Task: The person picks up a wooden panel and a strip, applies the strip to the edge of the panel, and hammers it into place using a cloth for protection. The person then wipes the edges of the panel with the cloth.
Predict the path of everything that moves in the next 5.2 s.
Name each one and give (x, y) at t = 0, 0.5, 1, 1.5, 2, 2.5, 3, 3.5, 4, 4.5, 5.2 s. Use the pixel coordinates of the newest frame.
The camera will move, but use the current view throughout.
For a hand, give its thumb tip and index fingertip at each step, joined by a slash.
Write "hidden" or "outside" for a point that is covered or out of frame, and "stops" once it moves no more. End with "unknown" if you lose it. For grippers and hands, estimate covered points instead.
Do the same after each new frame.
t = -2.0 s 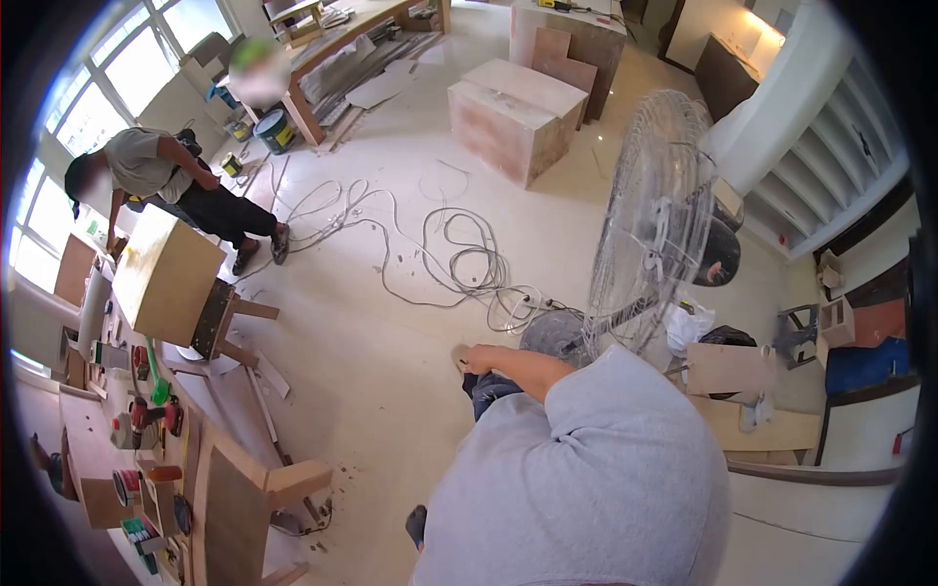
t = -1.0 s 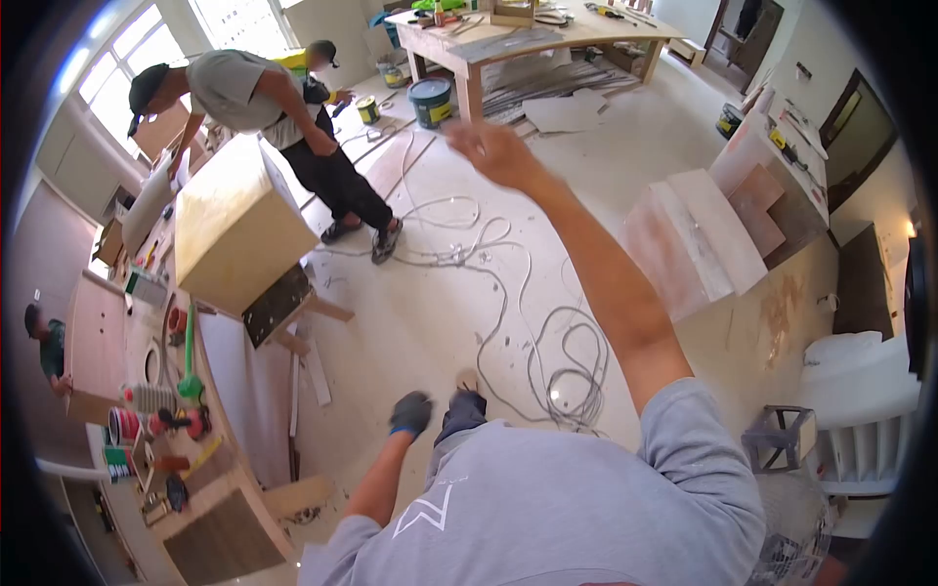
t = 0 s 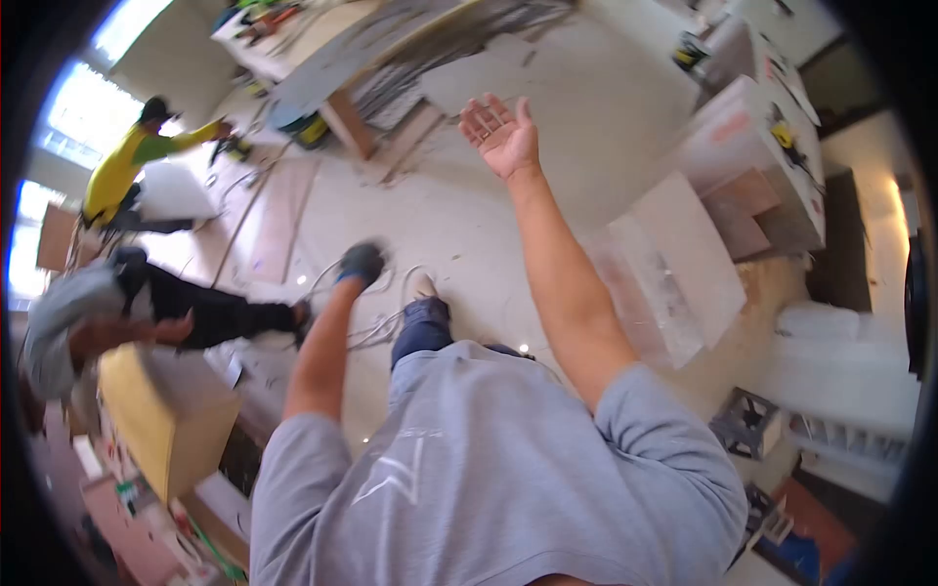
brown edge banding strip: hidden (413, 39) (413, 39) (413, 39) (407, 34) (414, 12) outside outside outside outside outside
left hand: (382, 256)/(377, 258) (380, 263)/(376, 270) (365, 56)/(361, 60) (365, 60)/(359, 65) (375, 47)/(361, 46) (389, 38)/(377, 35) (316, 5)/(314, 14) outside outside outside outside
right hand: (524, 93)/(487, 92) (587, 253)/(585, 255) (503, 60)/(507, 64) (449, 5)/outside outside outside outside outside outside outside outside

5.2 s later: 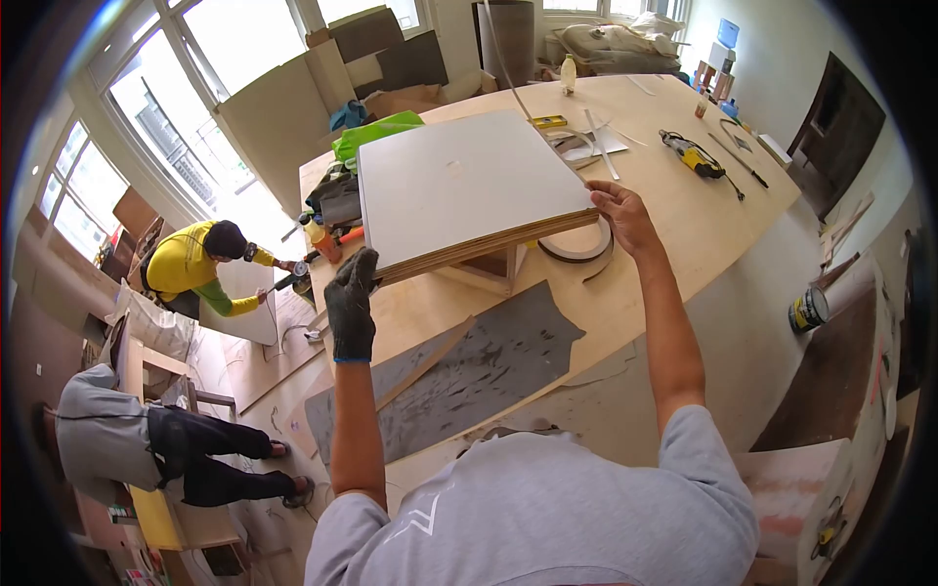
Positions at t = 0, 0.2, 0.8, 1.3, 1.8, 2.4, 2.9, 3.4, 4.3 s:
brown edge banding strip: (525, 113) (498, 121) (472, 164) (543, 95) (762, 227) hidden hidden hidden (506, 313)
white laminated wooden panel: (466, 182) (464, 180) (458, 171) (481, 166) (577, 119) (707, 231) (651, 220) (623, 226) (615, 230)
left hand: (368, 259)/(372, 252) (373, 253)/(374, 252) (356, 209)/(360, 204) (361, 190)/(369, 192) (432, 145)/(440, 156) (651, 247)/(648, 254) (589, 260)/(587, 257) (574, 266)/(575, 263) (465, 319)/(466, 306)
right hand: (591, 193)/(586, 184) (590, 195)/(584, 185) (577, 200)/(575, 190) (614, 182)/(607, 177) (734, 305)/(729, 296) (740, 410)/(739, 406) (729, 404)/(726, 402) (736, 394)/(736, 388) (636, 321)/(628, 306)

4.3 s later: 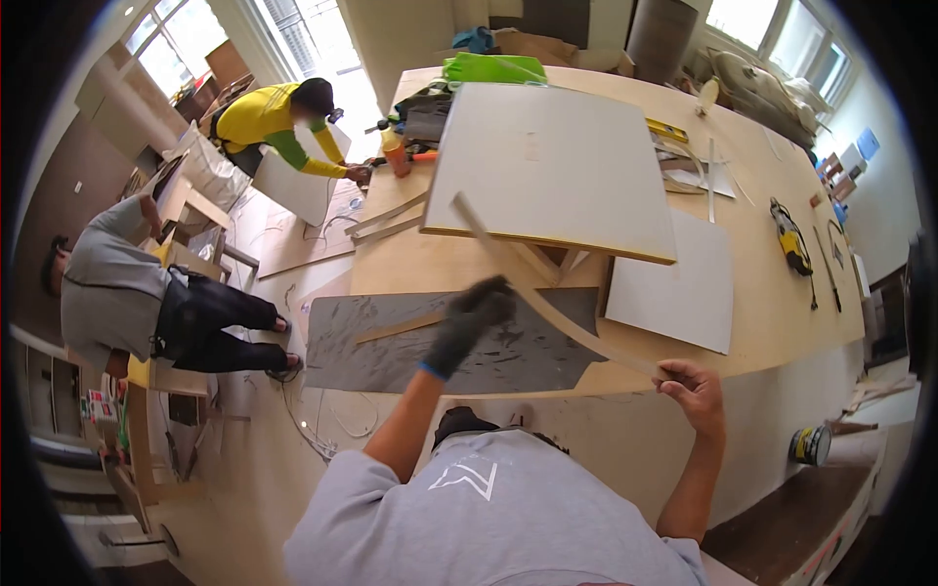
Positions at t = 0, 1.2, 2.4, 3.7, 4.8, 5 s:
brown edge banding strip: (542, 308) (496, 323) (543, 283) (551, 263) (560, 248) (561, 248)
left hand: (498, 296)/(506, 282) (365, 297)/(360, 265) (402, 255)/(402, 245) (423, 253)/(411, 230) (435, 249)/(421, 227) (435, 248)/(422, 227)
right hand: (660, 387)/(660, 366) (623, 337)/(617, 320) (650, 299)/(662, 283) (656, 294)/(671, 281) (667, 269)/(676, 264) (667, 268)/(676, 263)

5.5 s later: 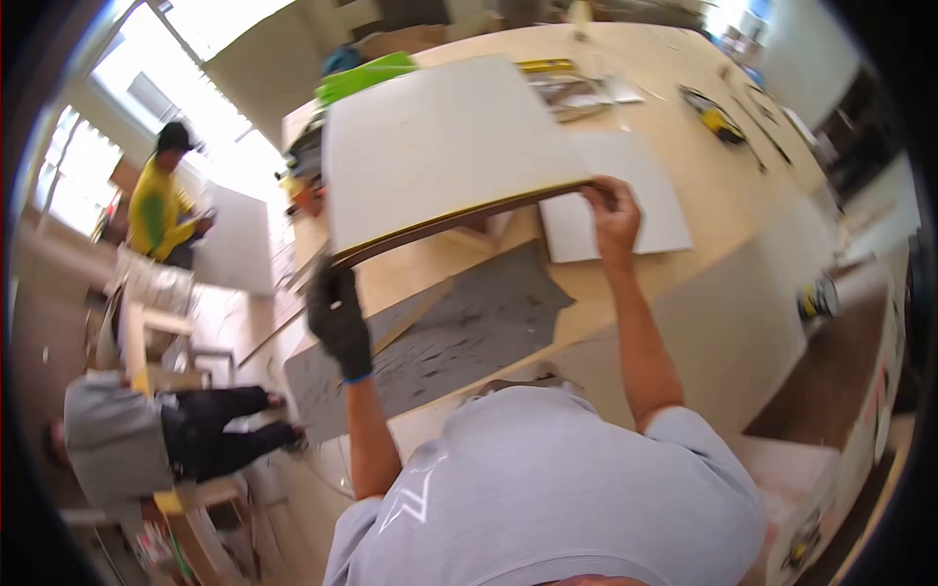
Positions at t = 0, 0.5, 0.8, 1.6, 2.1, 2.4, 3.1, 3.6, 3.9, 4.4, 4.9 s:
brown edge banding strip: (460, 220) (448, 224) (448, 222) (451, 222) (453, 221) (464, 245) (458, 239) (459, 249) stops
right hand: (584, 189)/(593, 179) (587, 190)/(595, 179) (586, 189)/(594, 179) (584, 190)/(592, 180) (586, 193)/(594, 183) (588, 207)/(597, 196) (597, 205)/(603, 197) stops

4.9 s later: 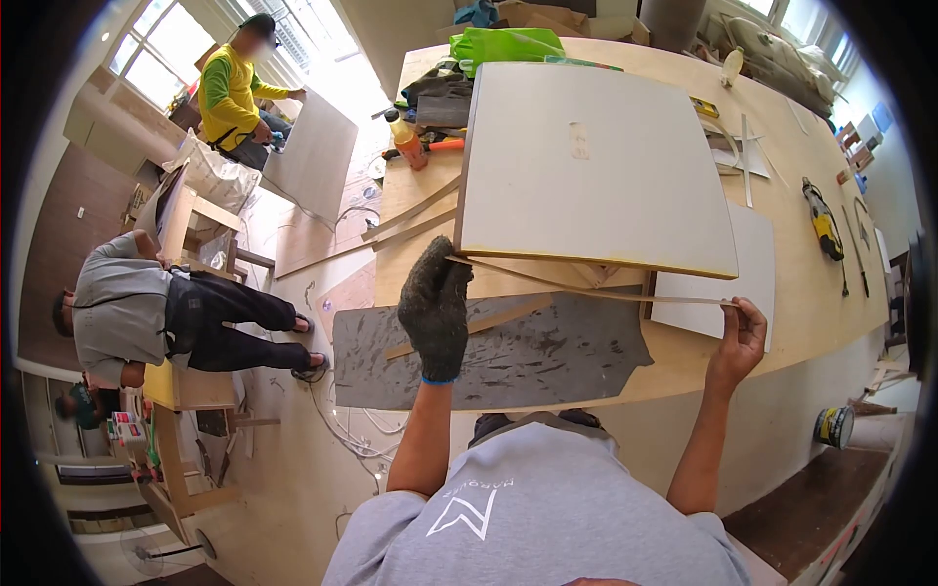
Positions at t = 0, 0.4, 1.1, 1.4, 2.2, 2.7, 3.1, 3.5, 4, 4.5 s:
brown edge banding strip: (592, 292) (596, 278) (599, 267) (598, 266) (595, 256) (593, 253) (603, 262) (608, 265) (606, 262) (596, 263)
right hand: (729, 309)/(739, 303) (730, 302)/(740, 297) (730, 298)/(740, 293) (729, 295)/(738, 290) (734, 288)/(741, 284) (737, 285)/(744, 282) (731, 288)/(740, 282) (728, 283)/(739, 278) stops

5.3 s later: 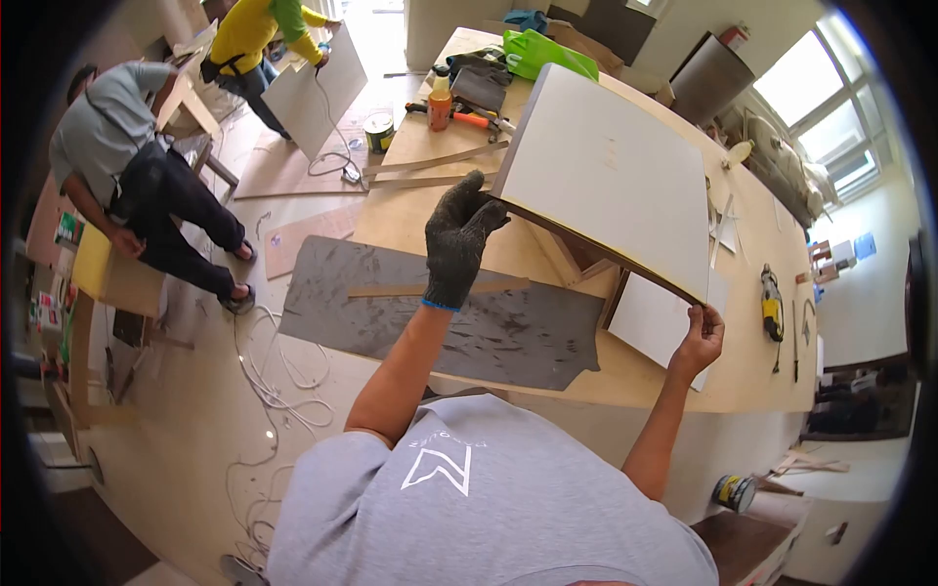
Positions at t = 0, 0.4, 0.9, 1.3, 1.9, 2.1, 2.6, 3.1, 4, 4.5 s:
left hand: (493, 204)/(485, 181) (486, 210)/(480, 187) (485, 206)/(484, 191) (489, 205)/(488, 188) (519, 218)/(492, 177) (519, 216)/(490, 179) (513, 214)/(520, 210) (500, 208)/(509, 208) (559, 228)/(558, 230) (584, 244)/(583, 243)
right hand: (697, 307)/(704, 306) (697, 309)/(703, 310) (690, 330)/(695, 329) (696, 322)/(699, 324) (693, 313)/(701, 313) (693, 313)/(702, 313) (699, 309)/(703, 311) (700, 309)/(704, 312) (692, 308)/(701, 311) (692, 308)/(701, 310)

